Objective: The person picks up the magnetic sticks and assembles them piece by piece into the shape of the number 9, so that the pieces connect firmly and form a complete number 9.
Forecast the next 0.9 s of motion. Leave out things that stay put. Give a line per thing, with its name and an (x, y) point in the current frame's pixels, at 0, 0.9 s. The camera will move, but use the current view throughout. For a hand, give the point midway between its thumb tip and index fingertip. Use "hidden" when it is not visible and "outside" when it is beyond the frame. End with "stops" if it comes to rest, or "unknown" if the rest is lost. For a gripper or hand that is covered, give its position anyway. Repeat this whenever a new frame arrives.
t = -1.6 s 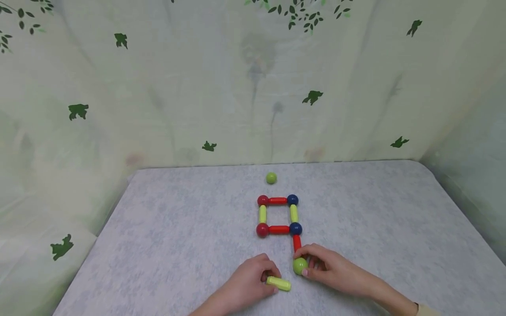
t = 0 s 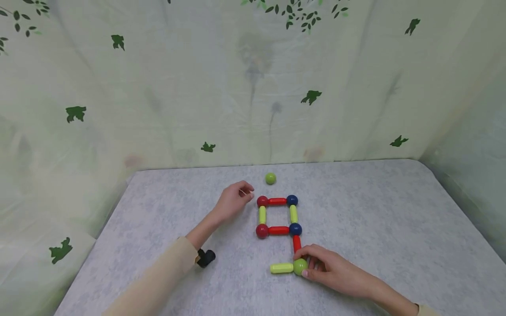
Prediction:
left hand: (246, 193) (265, 176)

